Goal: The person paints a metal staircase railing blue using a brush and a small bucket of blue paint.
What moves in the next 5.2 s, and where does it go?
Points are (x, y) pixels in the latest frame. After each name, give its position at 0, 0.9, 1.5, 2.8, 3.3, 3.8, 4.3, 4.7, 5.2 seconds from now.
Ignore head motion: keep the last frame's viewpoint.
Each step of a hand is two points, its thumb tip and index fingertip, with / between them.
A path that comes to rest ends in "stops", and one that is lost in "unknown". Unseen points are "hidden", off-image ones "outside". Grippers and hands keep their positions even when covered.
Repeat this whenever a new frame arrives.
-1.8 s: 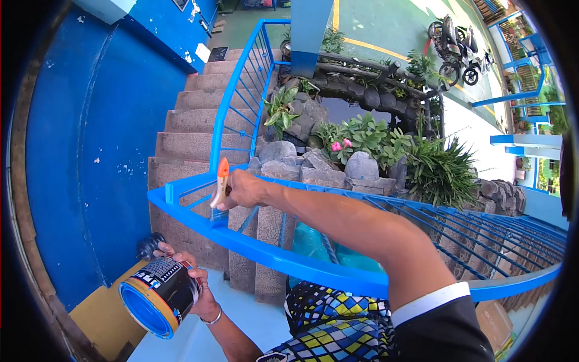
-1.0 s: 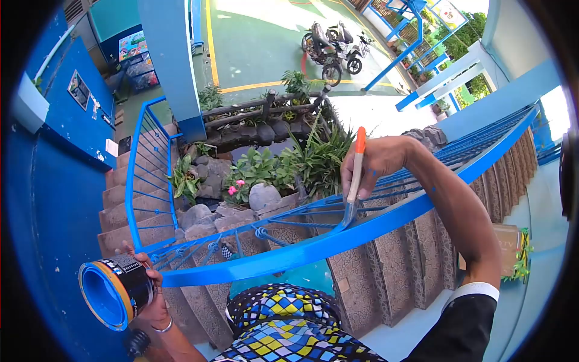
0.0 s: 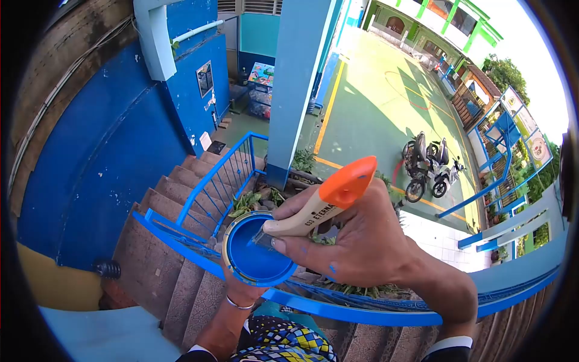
paintbrush with orange-tipped wooden handle: (303, 217) (360, 216) (401, 210) (318, 266) (264, 248) (335, 263) (240, 243) (268, 255) (282, 256)
small black can of blue paint: (260, 250) (302, 259) (287, 268) (206, 262) (192, 268) (189, 271) (185, 275) (181, 277) (186, 271)
left hand: (230, 237)/(263, 222) (259, 260)/(282, 243) (261, 268)/(290, 250) (201, 259)/(213, 235) (187, 265)/(198, 242) (184, 266)/(195, 243) (182, 270)/(188, 247) (177, 274)/(186, 250) (181, 267)/(192, 245)
right hand: (287, 249)/(281, 220) (353, 236)/(357, 218) (406, 205)/(395, 196) (323, 275)/(314, 277) (262, 255)/(258, 250) (337, 275)/(328, 274) (237, 250)/(233, 245) (266, 263)/(260, 259) (283, 264)/(276, 262)

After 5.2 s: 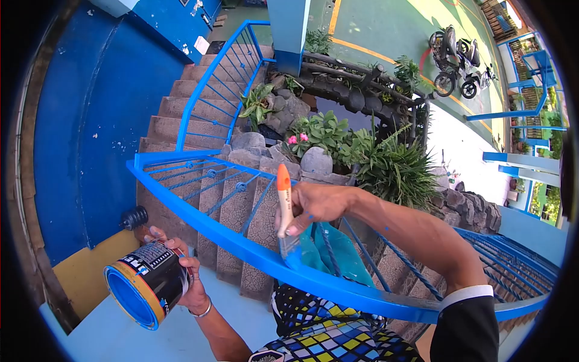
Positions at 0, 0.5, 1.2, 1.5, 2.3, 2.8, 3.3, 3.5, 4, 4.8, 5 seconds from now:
paintbrush with orange-tipped wooden handle: (287, 219) (205, 187) (417, 260) (494, 261) (413, 256) (441, 267) (434, 277) (484, 280) (420, 237) (440, 292) (437, 289)
small black can of blue paint: (148, 282) (151, 282) (156, 276) (163, 284) (159, 280) (160, 278) (160, 277) (158, 273) (157, 269) stops
left hand: (141, 277)/(144, 236) (145, 278)/(146, 237) (151, 272)/(158, 228) (156, 277)/(170, 221) (156, 271)/(170, 217) (153, 267)/(173, 212) (153, 267)/(175, 208) (151, 266)/(175, 205) (154, 255)/(176, 203) stops
right hand: (289, 238)/(278, 230) (201, 198)/(199, 189) (416, 280)/(398, 268) (490, 284)/(480, 273) (411, 283)/(394, 268) (449, 290)/(431, 283) (431, 302)/(413, 289) (483, 302)/(468, 293) (418, 265)/(407, 251) (429, 317)/(432, 304) (425, 316)/(430, 300)

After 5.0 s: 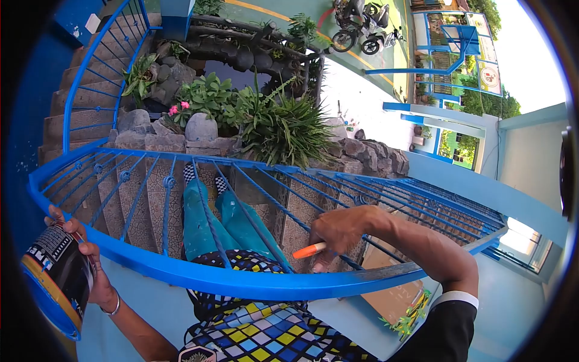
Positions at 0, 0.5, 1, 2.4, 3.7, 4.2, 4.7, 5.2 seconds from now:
paintbrush with orange-tipped wooden handle: (324, 245) (329, 244) (324, 251) (325, 252) (363, 191) (347, 234) (348, 247) (380, 252)
small black can of blue paint: (57, 279) (57, 277) (57, 276) (57, 278) (55, 275) (51, 251) (53, 270) (48, 275)
left hand: (50, 270)/(49, 215) (49, 270)/(49, 213) (50, 270)/(49, 214) (51, 268)/(50, 213) (49, 265)/(49, 210) (43, 240)/(48, 183) (45, 254)/(47, 197) (39, 261)/(42, 199)
right hand: (316, 277)/(322, 256) (322, 273)/(313, 268) (323, 277)/(316, 267) (325, 266)/(332, 258) (360, 190)/(351, 186) (349, 252)/(338, 237) (354, 266)/(338, 252) (387, 270)/(374, 251)

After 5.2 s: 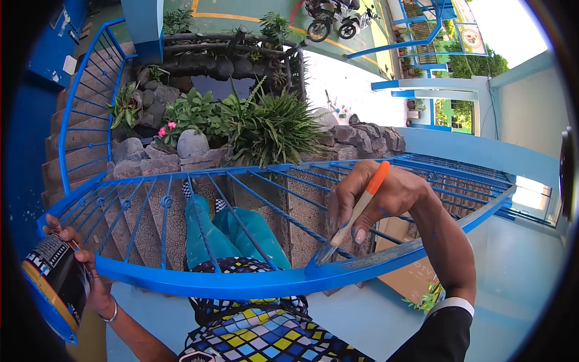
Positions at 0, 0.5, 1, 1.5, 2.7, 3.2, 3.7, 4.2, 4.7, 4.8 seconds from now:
paintbrush with orange-tipped wooden handle: (346, 226) (441, 223) (518, 222) hidden hidden hidden (439, 161) (388, 195) (393, 190) (422, 182)
small black can of blue paint: (57, 285) (51, 292) outside hidden (497, 289) (471, 326) outside outside outside outside
right hand: (358, 246)/(341, 227) (449, 245)/(447, 223) (520, 239)/(524, 212) unknown

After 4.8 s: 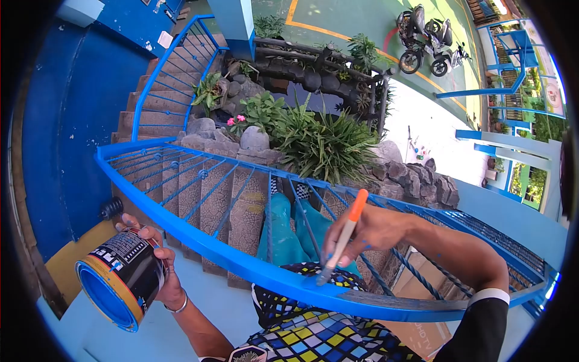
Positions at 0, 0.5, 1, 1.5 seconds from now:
paintbrush with orange-tipped wooden handle: (342, 242) (237, 213) (286, 231) (202, 203)
left hand: (113, 273)/(117, 222) (112, 275)/(113, 226) (115, 280)/(113, 235) (118, 281)/(115, 239)
right hand: (342, 270)/(323, 253) (237, 232)/(226, 216) (286, 256)/(275, 244) (204, 221)/(194, 208)

